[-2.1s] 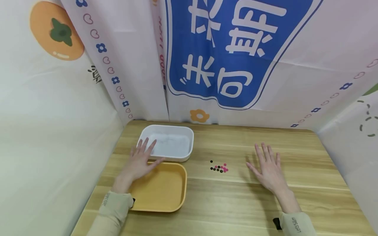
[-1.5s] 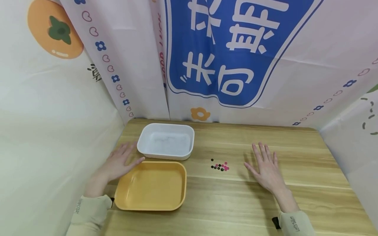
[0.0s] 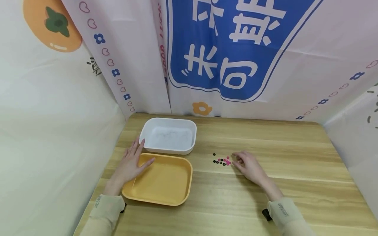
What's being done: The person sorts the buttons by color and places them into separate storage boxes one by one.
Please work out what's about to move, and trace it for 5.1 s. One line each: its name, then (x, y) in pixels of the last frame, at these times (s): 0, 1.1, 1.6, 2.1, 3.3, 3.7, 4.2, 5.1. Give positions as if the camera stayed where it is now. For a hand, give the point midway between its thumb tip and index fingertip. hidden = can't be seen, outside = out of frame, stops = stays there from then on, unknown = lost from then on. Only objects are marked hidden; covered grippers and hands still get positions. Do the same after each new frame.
small pink button: (228, 157) (228, 159) (229, 160) (231, 161) (207, 161) (187, 177) (181, 184) (182, 186)
right hand: (228, 158) (224, 163) (225, 163) (225, 163) (200, 163) (181, 178) (175, 184) (210, 162)

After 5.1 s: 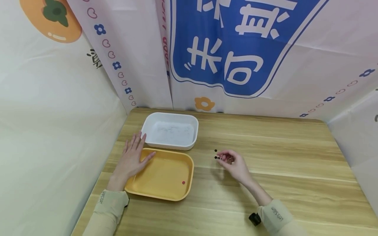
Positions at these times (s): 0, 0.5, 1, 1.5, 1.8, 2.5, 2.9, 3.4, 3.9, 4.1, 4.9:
small pink button: (231, 158) (231, 158) (232, 157) (232, 157) (232, 157) (234, 157) (231, 156) (215, 155) (196, 163) (190, 167) (185, 171)
right hand: (212, 158) (226, 154) (226, 157) (226, 158) (227, 158) (227, 157) (225, 156) (207, 156) (189, 164) (182, 169) (182, 168)

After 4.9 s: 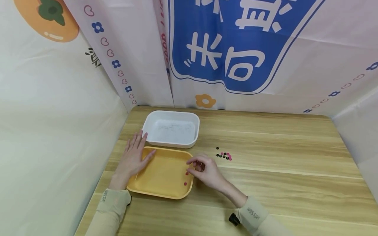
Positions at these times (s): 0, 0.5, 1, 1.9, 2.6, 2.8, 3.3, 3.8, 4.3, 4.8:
small pink button: (230, 156) hidden hidden (231, 155) (230, 156) (230, 156) (231, 155) (232, 155) (224, 154) (209, 157)
right hand: (183, 167) (204, 153) (216, 152) (224, 156) (223, 158) (224, 159) (224, 158) (225, 155) (217, 155) (202, 159)

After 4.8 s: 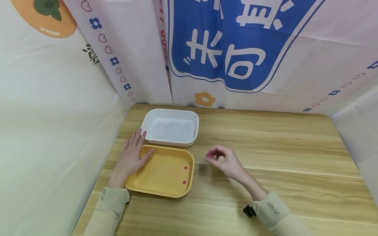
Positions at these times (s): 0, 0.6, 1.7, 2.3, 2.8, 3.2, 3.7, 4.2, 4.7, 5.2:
small pink button: (209, 156) (189, 161) (187, 171) stops
small pink button: (227, 153) (227, 153) (227, 153) (227, 152) (227, 152) (227, 152) (230, 150) (231, 151) (230, 154) (208, 158)
right hand: (201, 157) (182, 162) (195, 155) (210, 152) (220, 150) (221, 152) (223, 150) (224, 151) (222, 155) (201, 159)

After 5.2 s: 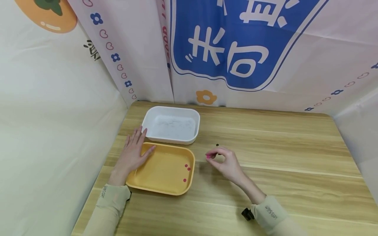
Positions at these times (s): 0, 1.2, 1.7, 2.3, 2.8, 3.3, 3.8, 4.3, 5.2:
small pink button: (209, 156) (181, 158) stops
small pink button: (235, 159) (235, 159) (235, 159) (235, 159) (236, 157) (237, 154) (238, 154) (232, 155) (206, 156)
right hand: (201, 157) (200, 149) (217, 147) (229, 157) (229, 159) (231, 155) (231, 154) (225, 156) (199, 156)

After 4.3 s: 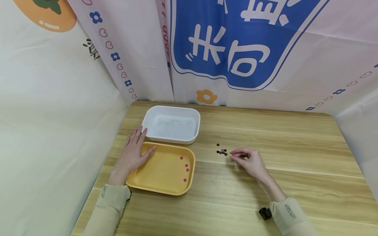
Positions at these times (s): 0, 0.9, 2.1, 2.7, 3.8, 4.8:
small pink button: (233, 155) (206, 156) (178, 161) stops
right hand: (226, 156) (199, 156) (181, 150) (210, 140) (217, 151) (222, 153)

